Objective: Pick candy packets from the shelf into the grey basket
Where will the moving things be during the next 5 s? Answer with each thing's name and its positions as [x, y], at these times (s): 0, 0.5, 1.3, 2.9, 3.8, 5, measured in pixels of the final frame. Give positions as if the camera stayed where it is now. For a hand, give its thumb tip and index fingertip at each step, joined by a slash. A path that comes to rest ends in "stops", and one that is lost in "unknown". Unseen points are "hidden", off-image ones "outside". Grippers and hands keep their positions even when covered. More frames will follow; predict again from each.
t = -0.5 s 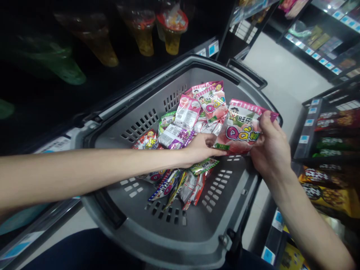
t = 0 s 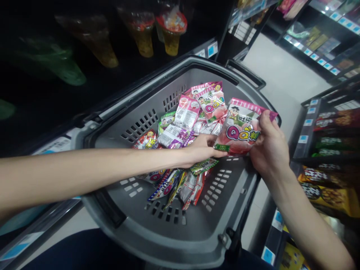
pink peach QQ candy packet: [242, 128] [241, 129] [245, 124] [243, 123] [224, 109] hidden
left hand: [229, 156]/[228, 148] [227, 157]/[226, 150] [234, 154]/[231, 145] [239, 121]/[238, 92] [208, 103]/[215, 102] unknown

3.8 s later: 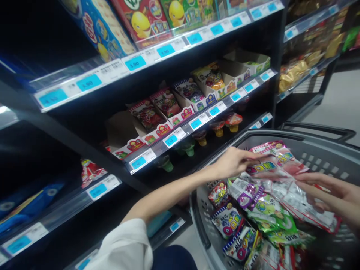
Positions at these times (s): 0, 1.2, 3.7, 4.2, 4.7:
pink peach QQ candy packet: [266, 167] [170, 101] [166, 96] [167, 104] [167, 104]
left hand: [258, 162]/[266, 160] [170, 101]/[165, 91] [177, 114]/[181, 105] [254, 162]/[260, 158] [241, 178]/[245, 174]
right hand: [297, 186]/[296, 181] [292, 198]/[286, 197] unknown

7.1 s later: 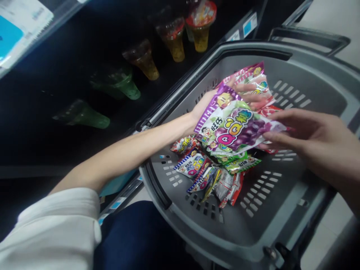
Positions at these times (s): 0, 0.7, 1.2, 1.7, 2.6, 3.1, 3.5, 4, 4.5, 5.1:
purple grape QQ candy packet: [235, 124] [257, 101] [259, 100] [260, 103] [263, 103] [252, 99] [243, 118] [241, 125] [238, 126] [246, 112]
left hand: [234, 81]/[257, 86] [241, 74]/[243, 84] [240, 74]/[251, 75] [241, 74]/[246, 80] [237, 79]/[241, 71] [235, 90]/[231, 87] [250, 96]/[231, 104] [247, 101]/[233, 102] [241, 104]/[228, 103] [242, 89]/[229, 82]
right hand: [259, 141]/[258, 125] [284, 115]/[288, 113] [262, 135]/[263, 121] [257, 142]/[265, 131] [265, 133]/[264, 121] [276, 127]/[282, 123] [260, 160]/[245, 161] [258, 162]/[245, 165] [257, 158]/[250, 165] [260, 148]/[269, 135]

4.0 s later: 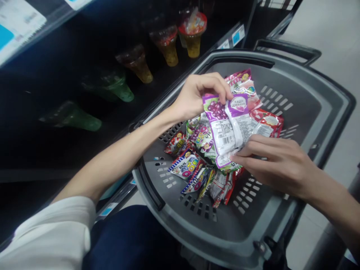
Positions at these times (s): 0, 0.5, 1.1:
purple grape QQ candy packet: [231, 126] [228, 127] [235, 114]
left hand: [233, 104]/[222, 105] [230, 107]/[219, 106] [230, 93]/[219, 86]
right hand: [246, 160]/[234, 163] [245, 157]/[239, 163] [247, 147]/[254, 135]

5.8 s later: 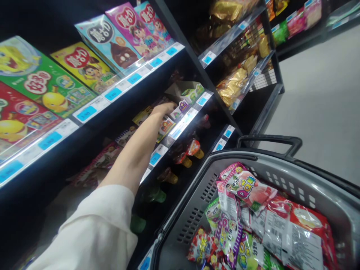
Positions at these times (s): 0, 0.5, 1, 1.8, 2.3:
second pink peach QQ candy packet: [251, 187] [251, 187] [251, 187] [242, 181] [256, 211]
left hand: [176, 116]/[178, 114] [177, 95]/[177, 98] unknown

